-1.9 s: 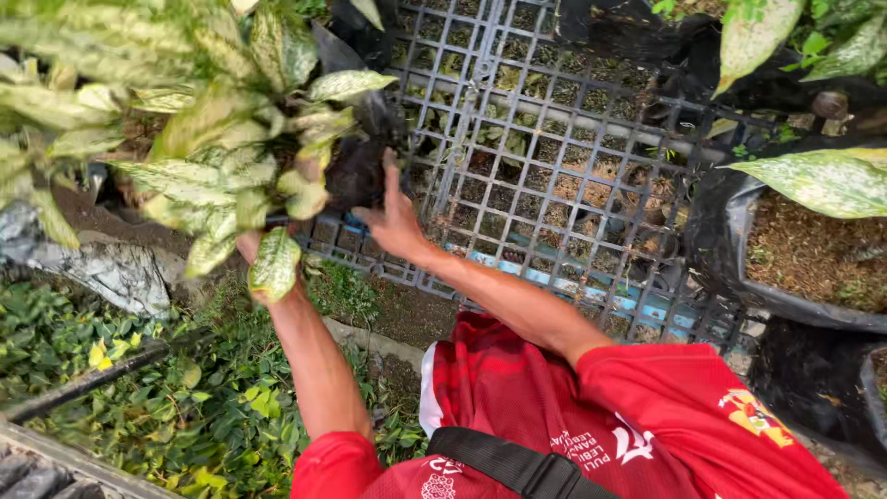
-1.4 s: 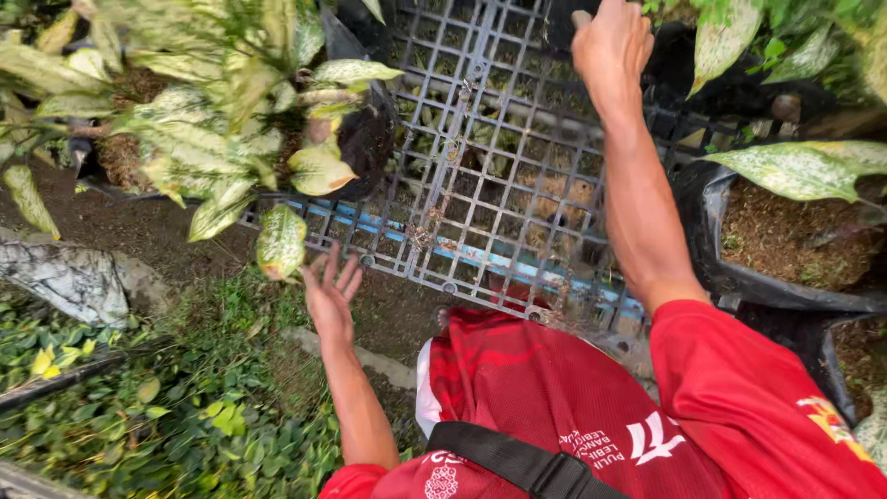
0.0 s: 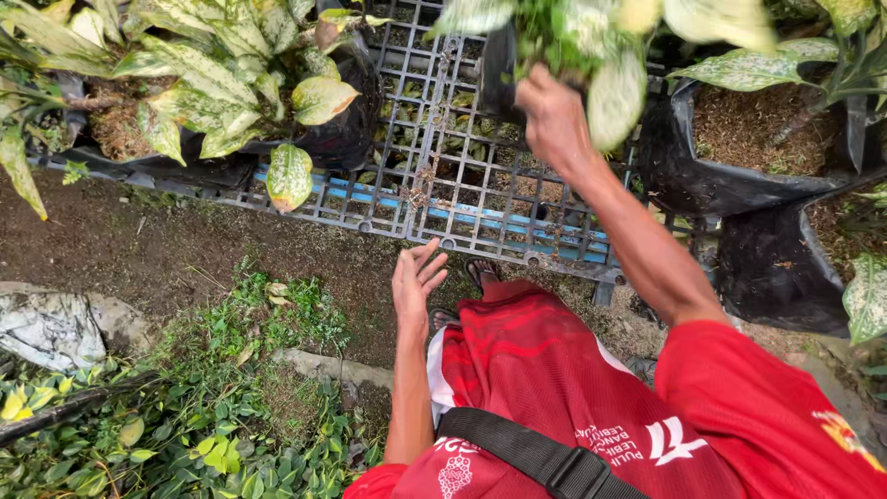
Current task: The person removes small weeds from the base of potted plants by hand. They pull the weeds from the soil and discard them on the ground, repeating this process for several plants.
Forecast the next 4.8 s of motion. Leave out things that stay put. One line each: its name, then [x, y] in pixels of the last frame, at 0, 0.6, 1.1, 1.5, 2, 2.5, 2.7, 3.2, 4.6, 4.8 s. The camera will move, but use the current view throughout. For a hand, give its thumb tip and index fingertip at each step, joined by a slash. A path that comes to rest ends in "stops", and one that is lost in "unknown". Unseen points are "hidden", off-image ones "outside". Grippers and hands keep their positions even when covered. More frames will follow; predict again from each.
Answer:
long-leaved variegated plant in black polybag: [575, 58] [525, 122] [492, 98] [498, 92] [496, 70] stops
bunch of green weeds: hidden [595, 136] [595, 136] [568, 89] [697, 21] [561, 34] outside [511, 23] [610, 25] [620, 14]
left hand: [402, 250]/[425, 247] [447, 105]/[434, 117] [391, 114]/[401, 124] [580, 215]/[561, 211] [507, 95]/[517, 78] [473, 80]/[501, 12] [469, 82]/[498, 12] [469, 72]/[495, 14] [469, 68]/outside [466, 69]/outside
right hand: [536, 103]/[530, 106] [606, 153]/[597, 158] [583, 109]/[563, 115] [580, 109]/[590, 68] [678, 32]/[667, 29] [573, 23]/[571, 20] [586, 6]/[579, 10] [522, 56]/[526, 40] [567, 58]/[563, 31] [582, 39]/[577, 18]

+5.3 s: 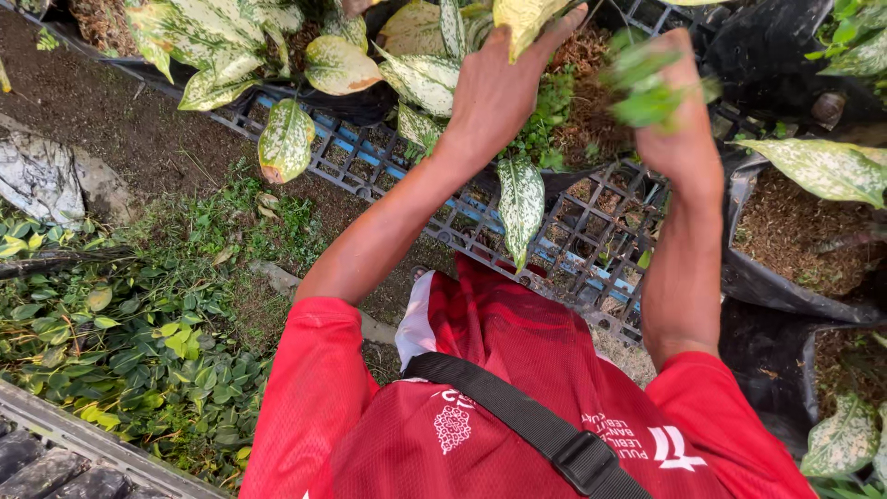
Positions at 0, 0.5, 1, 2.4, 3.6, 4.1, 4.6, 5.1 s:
long-leaved variegated plant in black polybag: [534, 76] [534, 76] [534, 76] [534, 76] [534, 76] [534, 76] [534, 76] [580, 94]
bunch of green weeds: [642, 86] [649, 82] [621, 102] [652, 68] [525, 127] [584, 103] [679, 101] [641, 189]
left hand: [517, 65]/[574, 3] [521, 69]/[562, 24] [540, 70]/[571, 34] [535, 71]/[567, 24] [531, 73]/[567, 30] [492, 150]/[499, 121] [444, 110]/[448, 113] [535, 59]/[531, 96]
right hand: [599, 101]/[605, 63] [598, 107]/[599, 83] [586, 131]/[583, 113] [593, 90]/[593, 75] [564, 121]/[553, 98] [553, 132]/[554, 110] [639, 107]/[652, 88] [549, 154]/[552, 127]

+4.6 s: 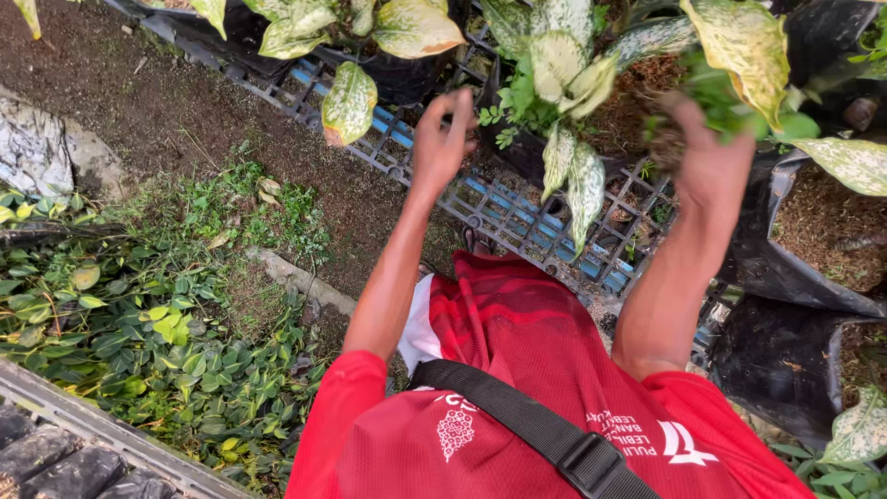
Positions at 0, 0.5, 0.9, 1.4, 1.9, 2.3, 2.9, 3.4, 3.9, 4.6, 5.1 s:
long-leaved variegated plant in black polybag: [603, 76] [600, 97] [591, 85] [635, 103] [627, 121] [637, 108] stops
bunch of green weeds: [707, 108] [673, 186] [185, 227] hidden hidden hidden hidden hidden hidden hidden hidden
bunch of small leafy green weeds: [518, 103] [518, 103] [518, 103] [518, 103] [518, 103] [772, 159] [755, 142] [754, 135] outside [699, 198] [706, 177]
left hand: [472, 101]/[473, 105] [563, 60]/[555, 96] [572, 80]/[553, 106] [572, 77]/[557, 99] [658, 222]/[649, 224] [675, 194]/[686, 175] [670, 160]/[711, 121] [668, 158]/[710, 126] [675, 146]/[730, 117] [658, 134]/[726, 94] [681, 129]/[732, 87]
right hand: [667, 111]/[680, 94] [582, 147]/[585, 121] [274, 203]/[258, 158] [664, 185]/[671, 173] [727, 138]/[718, 126] [703, 201]/[714, 197] [680, 172]/[700, 158] [677, 152]/[708, 136] [742, 174]/[758, 163] [676, 195]/[679, 187] [675, 166]/[691, 140]

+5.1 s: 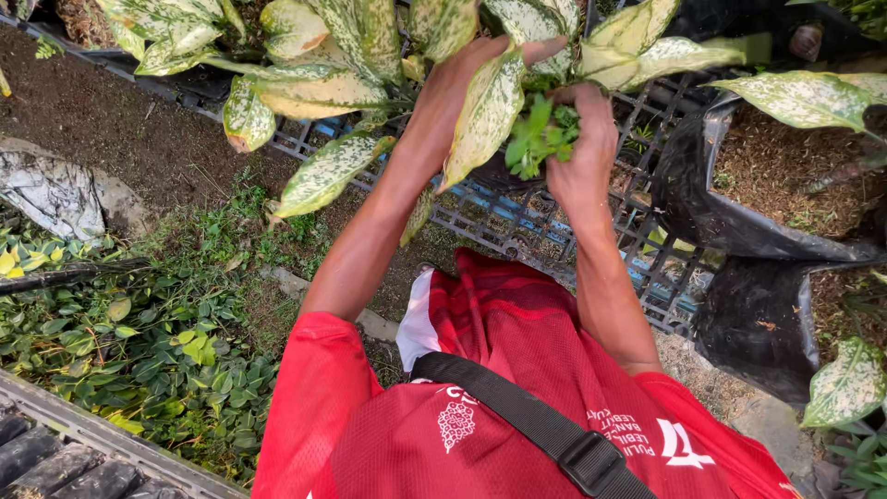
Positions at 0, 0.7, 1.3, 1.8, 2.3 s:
long-leaved variegated plant in black polybag: [510, 72] [510, 72] [528, 85] [522, 75] [516, 65]
bunch of small leafy green weeds: [541, 134] [578, 152] [673, 153] [545, 124] [490, 79]
left hand: [520, 89]/[556, 38] [507, 219]/[511, 196] [528, 167]/[462, 108] unknown
right hand: [549, 127]/[555, 99] [553, 145]/[556, 114] [614, 159]/[628, 128] [523, 141]/[528, 126] [499, 103]/[511, 61]

